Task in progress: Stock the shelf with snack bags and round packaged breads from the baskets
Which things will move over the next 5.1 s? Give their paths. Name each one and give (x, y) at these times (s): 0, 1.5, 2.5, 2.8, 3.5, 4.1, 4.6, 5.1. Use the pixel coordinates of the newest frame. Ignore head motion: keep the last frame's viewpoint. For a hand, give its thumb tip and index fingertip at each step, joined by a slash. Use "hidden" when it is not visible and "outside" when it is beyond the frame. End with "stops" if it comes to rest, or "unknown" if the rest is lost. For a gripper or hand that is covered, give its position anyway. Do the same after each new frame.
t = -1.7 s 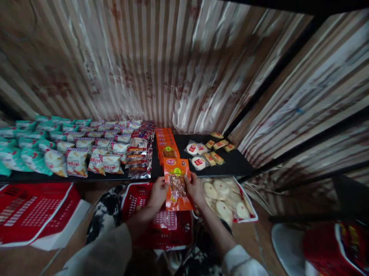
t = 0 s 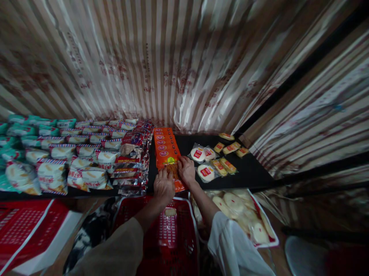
right hand: (180, 161)/(179, 157) outside outside outside outside outside outside outside

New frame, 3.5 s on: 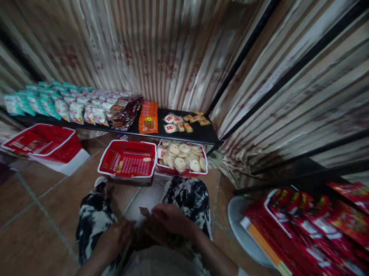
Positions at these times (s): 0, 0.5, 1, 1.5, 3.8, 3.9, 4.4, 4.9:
round packaged bread: hidden hidden hidden hidden (179, 146) (179, 145) (186, 141) (177, 142)
left hand: (128, 231)/(133, 226) (183, 240)/(183, 233) (183, 236)/(185, 232) (188, 231)/(190, 230) (172, 143)/(174, 147) (172, 142)/(175, 145) (174, 140)/(172, 137) (175, 139)/(173, 139)
right hand: (156, 213)/(153, 218) (199, 228)/(191, 225) (195, 221)/(188, 220) (193, 207)/(186, 206) (186, 152)/(185, 143) (182, 153)/(181, 142) (187, 142)/(185, 142) (180, 139)/(180, 138)

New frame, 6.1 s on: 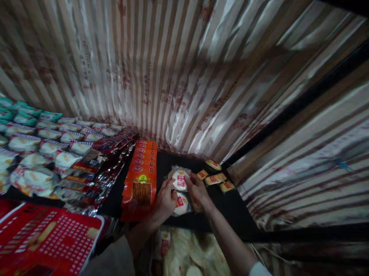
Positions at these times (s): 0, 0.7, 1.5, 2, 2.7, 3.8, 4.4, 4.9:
orange snack bag: (140, 195) (140, 195) (143, 194) (142, 194) (133, 193) stops
round packaged bread: (180, 180) (167, 153) stops
left hand: (173, 191)/(176, 179) (165, 161)/(168, 156) (149, 168)/(151, 163) (147, 172)/(146, 163) (140, 169)/(142, 161) stops
right hand: (185, 176)/(184, 174) (171, 154)/(170, 153) (163, 161)/(161, 157) (156, 163)/(156, 161) (150, 163)/(151, 161) (137, 154)/(135, 149) (145, 160)/(147, 155) (144, 160)/(146, 155)

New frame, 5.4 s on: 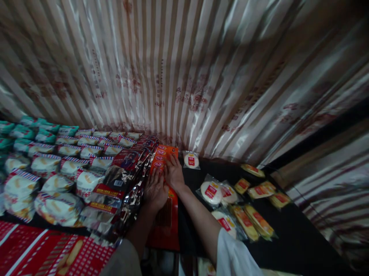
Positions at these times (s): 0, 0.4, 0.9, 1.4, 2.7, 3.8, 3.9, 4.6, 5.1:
round packaged bread: (211, 192) (211, 192) (211, 192) (211, 192) (211, 192) (212, 195) (213, 194) (207, 182) (191, 164)
left hand: (163, 184)/(164, 172) (164, 183)/(165, 173) (164, 183)/(166, 172) (165, 184)/(165, 172) (185, 188)/(185, 180) (205, 199)/(203, 188) (208, 200)/(205, 188) (198, 182)/(196, 174) (192, 175)/(190, 166)
right hand: (166, 167)/(163, 160) (157, 162)/(155, 156) (158, 158)/(157, 153) (188, 182)/(182, 175) unknown

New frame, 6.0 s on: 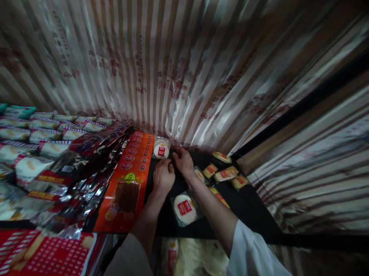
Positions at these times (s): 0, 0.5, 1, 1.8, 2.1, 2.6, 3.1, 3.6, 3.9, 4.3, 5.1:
round packaged bread: (185, 209) (187, 212) (178, 196) (164, 159) (161, 155) (161, 155) (161, 157) (161, 157) (161, 157) (161, 157) hidden
round packaged bread: (199, 176) (199, 176) (199, 176) (199, 176) (199, 176) (199, 176) (190, 182) (186, 191) (182, 189) (171, 179) (161, 159)
left hand: (170, 165)/(172, 160) (187, 210)/(184, 201) (175, 187)/(174, 186) (161, 168)/(161, 157) (162, 170)/(162, 158) (162, 170)/(164, 161) (177, 180)/(179, 174) (181, 195)/(178, 192) (175, 193)/(176, 190) (161, 181)/(163, 176) (160, 173)/(162, 166)
right hand: (175, 153)/(176, 149) (206, 201)/(200, 195) (192, 205)/(191, 197) (170, 162)/(168, 161) (168, 159)/(167, 157) (169, 159)/(172, 153) (180, 197)/(172, 188) (187, 201)/(184, 189) (186, 194)/(186, 182) (174, 181)/(176, 176) (166, 163)/(166, 158)

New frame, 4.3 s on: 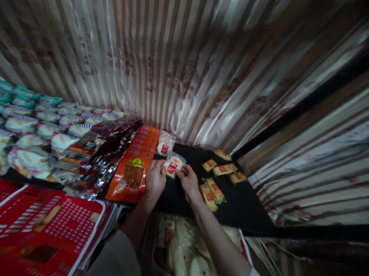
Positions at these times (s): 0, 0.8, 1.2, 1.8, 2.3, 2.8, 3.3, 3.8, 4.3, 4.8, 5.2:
round packaged bread: (173, 166) (165, 150) (165, 150) (163, 152) (163, 152) (163, 152) (163, 152) (163, 152) (163, 152) hidden hidden
round packaged bread: hidden hidden hidden hidden hidden outside outside (187, 196) (166, 164) (164, 158) (163, 158)
left hand: (164, 167)/(166, 163) (163, 161)/(166, 155) (164, 161)/(166, 155) (203, 248)/(208, 251) outside outside outside/(202, 268) (180, 201)/(178, 193) (166, 180)/(169, 168) (164, 176)/(166, 163) (162, 173)/(165, 164)
right hand: (176, 169)/(178, 165) (169, 154)/(170, 151) (170, 154)/(172, 150) outside/(218, 270) outside outside outside (196, 204)/(195, 202) (174, 167)/(173, 166) (171, 161)/(170, 160) (170, 161)/(169, 159)

